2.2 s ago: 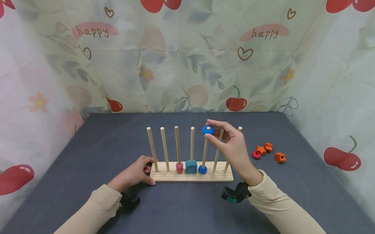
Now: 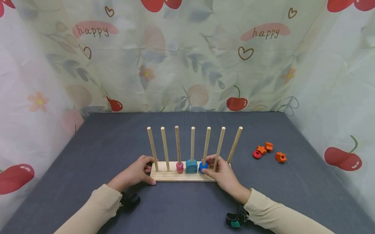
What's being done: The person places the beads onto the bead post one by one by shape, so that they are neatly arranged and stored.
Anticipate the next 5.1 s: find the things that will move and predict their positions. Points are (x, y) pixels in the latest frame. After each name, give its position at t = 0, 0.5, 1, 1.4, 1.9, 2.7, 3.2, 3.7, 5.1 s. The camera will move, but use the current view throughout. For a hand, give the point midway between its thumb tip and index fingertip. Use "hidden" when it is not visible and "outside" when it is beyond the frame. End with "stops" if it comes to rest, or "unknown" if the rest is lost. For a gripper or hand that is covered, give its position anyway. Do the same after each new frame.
red round bead: (257, 155) (257, 155) (257, 155) (257, 155) (257, 155) (255, 156) (254, 158) (251, 150) (217, 121)
right hand: (203, 163) (204, 163) (217, 174) (238, 169) (256, 147) (251, 152) (249, 157) (247, 149) (215, 122)

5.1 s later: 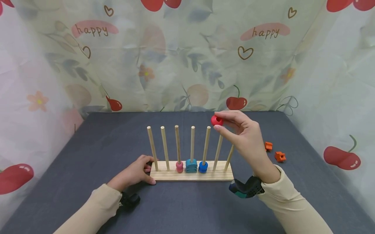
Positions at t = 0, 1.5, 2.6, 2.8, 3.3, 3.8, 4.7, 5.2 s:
red round bead: (217, 121) (207, 137) (204, 162) stops
right hand: (215, 122) (206, 135) (202, 160) (202, 160) (202, 159) (204, 159) (227, 173) (252, 150)

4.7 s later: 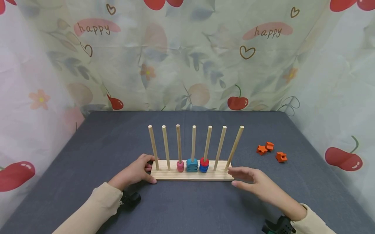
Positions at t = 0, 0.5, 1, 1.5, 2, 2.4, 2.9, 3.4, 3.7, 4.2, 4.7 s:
orange star bead: (281, 157) (281, 157) (281, 157) (281, 156) (283, 145) (273, 133) (261, 120) (242, 118) (232, 122) (226, 124) (224, 131)
right hand: (228, 173) (253, 150) (276, 144) (274, 153) (274, 141) (266, 131) (259, 121) (239, 118) (230, 122) (223, 123) (222, 130)

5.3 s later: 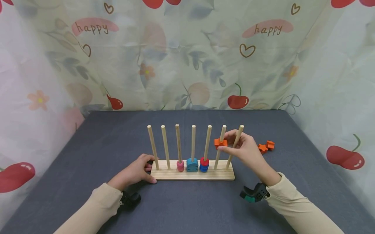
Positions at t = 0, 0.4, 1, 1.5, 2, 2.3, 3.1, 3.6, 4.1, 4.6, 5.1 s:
orange star bead: (220, 144) (218, 155) (216, 165) stops
orange star bead: (270, 145) (270, 145) (270, 145) (270, 145) (270, 145) (270, 145) (270, 145) (270, 145) (271, 143) (272, 134) (263, 128)
right hand: (219, 142) (216, 154) (214, 164) (214, 166) (214, 164) (220, 160) (266, 135) (266, 139) (265, 142) (265, 133) (256, 127)

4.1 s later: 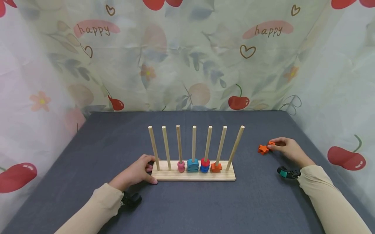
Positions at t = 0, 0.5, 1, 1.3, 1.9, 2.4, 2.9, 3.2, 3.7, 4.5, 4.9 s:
orange star bead: (271, 144) (273, 134) (263, 128) (261, 127) (258, 123) (255, 117) (251, 113) (242, 113) (232, 119) (224, 130) (221, 142)
right hand: (265, 143) (266, 134) (257, 128) (254, 126) (254, 122) (251, 115) (248, 112) (240, 112) (229, 116) (221, 128) (219, 141)

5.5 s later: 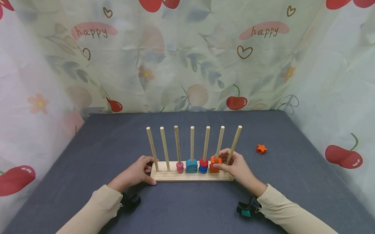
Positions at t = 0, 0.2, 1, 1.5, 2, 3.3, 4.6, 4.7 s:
orange star bead: (261, 149) (261, 149) (261, 149) (261, 149) (261, 149) (261, 141) (252, 119) (250, 115)
right hand: (214, 159) (214, 161) (216, 163) (241, 148) (257, 140) (255, 140) (249, 119) (246, 116)

